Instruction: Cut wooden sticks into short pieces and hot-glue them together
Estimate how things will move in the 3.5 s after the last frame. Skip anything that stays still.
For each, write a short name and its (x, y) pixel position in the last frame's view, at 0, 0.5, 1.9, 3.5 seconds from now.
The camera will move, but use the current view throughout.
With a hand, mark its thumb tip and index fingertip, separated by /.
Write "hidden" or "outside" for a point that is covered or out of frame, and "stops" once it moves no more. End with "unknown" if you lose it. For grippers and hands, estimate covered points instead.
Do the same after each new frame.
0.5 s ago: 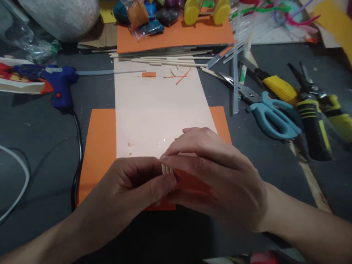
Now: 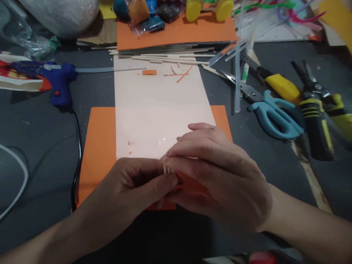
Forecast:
small panel of glued short wooden sticks: (168, 172) (174, 148) (173, 152) (193, 123)
left hand: (179, 173)/(181, 195) (165, 163)/(163, 158) (166, 151)/(163, 159) (146, 147)/(156, 149)
right hand: (164, 190)/(165, 170) (177, 152)/(180, 147) (183, 146)/(186, 157) (235, 107)/(223, 114)

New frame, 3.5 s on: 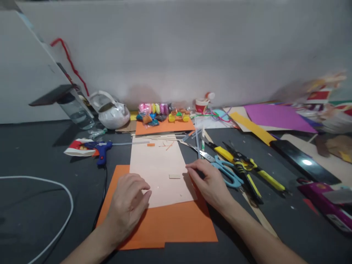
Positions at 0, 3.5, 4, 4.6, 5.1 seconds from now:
right hand: (190, 168)/(187, 171) (192, 168)/(191, 173) (191, 173)/(188, 174) (176, 178)/(175, 181) (178, 179)/(177, 180)

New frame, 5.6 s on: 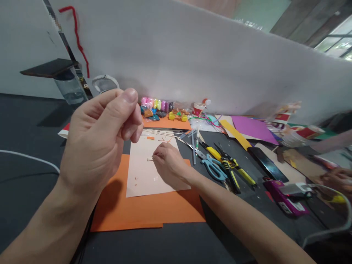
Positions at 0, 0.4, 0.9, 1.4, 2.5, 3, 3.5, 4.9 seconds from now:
left hand: (133, 94)/(139, 123) (143, 101)/(144, 122) (146, 105)/(147, 123) (146, 107)/(147, 124) (154, 138)/(154, 143) (152, 143)/(148, 143) (153, 140)/(149, 142) (156, 135)/(155, 135)
right hand: (154, 156)/(154, 150) (172, 137)/(173, 131) (162, 135)/(163, 130) unknown

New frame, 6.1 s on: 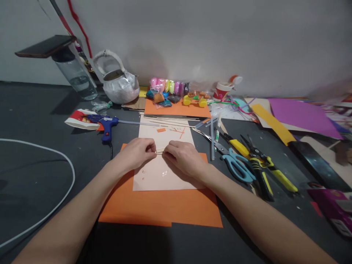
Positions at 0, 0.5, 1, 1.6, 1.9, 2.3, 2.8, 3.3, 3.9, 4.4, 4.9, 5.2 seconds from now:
short wooden stick piece: (159, 151) (161, 150) (161, 150) (161, 149) (161, 149) (160, 149) (160, 151) (167, 152) (162, 141) (160, 140) (158, 138) (157, 135)
left hand: (155, 153)/(152, 155) (158, 151)/(153, 153) (157, 151)/(153, 153) (156, 146)/(154, 151) (155, 146)/(154, 150) (155, 145)/(154, 150) (157, 146)/(155, 151) (164, 153)/(162, 161) (163, 143)/(161, 149) (162, 141)/(160, 149) (160, 138)/(159, 145) (160, 138)/(158, 145)
right hand: (164, 154)/(167, 156) (166, 151)/(168, 156) (168, 152)/(169, 154) (171, 150)/(172, 152) (172, 150)/(171, 151) (165, 153)/(165, 155) (162, 156)/(166, 156) (167, 155)/(168, 156) (186, 127)/(186, 121) (185, 127)/(186, 121) unknown

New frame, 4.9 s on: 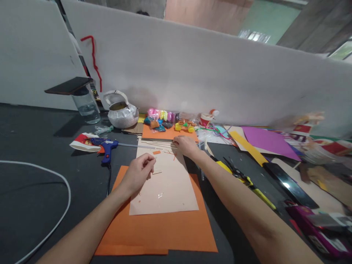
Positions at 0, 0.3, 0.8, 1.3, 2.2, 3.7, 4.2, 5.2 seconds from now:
short wooden stick piece: (155, 160) (154, 158) (153, 165) (161, 178) hidden hidden hidden hidden
long wooden stick: hidden (166, 143) (185, 157) (141, 204) (141, 218) (164, 199) stops
black and yellow snips: (240, 177) (240, 177) (240, 177) (240, 177) (281, 176) (193, 203) stops
left hand: (156, 160)/(155, 166) (157, 160)/(154, 166) (156, 158)/(154, 158) (158, 165)/(153, 178) (162, 176)/(153, 193) (165, 195)/(158, 210) stops

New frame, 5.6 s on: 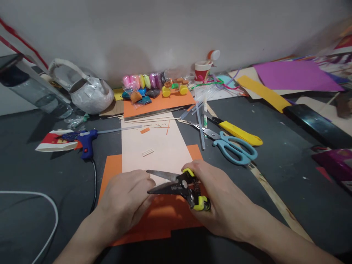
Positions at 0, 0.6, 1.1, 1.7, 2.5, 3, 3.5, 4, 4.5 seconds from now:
black and yellow snips: (186, 186) (187, 192) (187, 188) (189, 192) (187, 194) (195, 184) (187, 195) (190, 186) (188, 191)
left hand: (154, 187)/(152, 195) (148, 188)/(147, 199) (148, 185)/(150, 190) (149, 184)/(146, 197) (147, 185)/(148, 193) (145, 185)/(147, 190) (142, 184)/(144, 194) (143, 181)/(147, 184) (147, 182)/(143, 193)
right hand: (192, 198)/(184, 183) (198, 199)/(188, 192) (194, 201)/(188, 189) (200, 204)/(196, 200) (196, 204)/(193, 198) (198, 197)/(193, 191) (196, 207)/(193, 204) (194, 199)/(188, 193) (199, 201)/(197, 200)

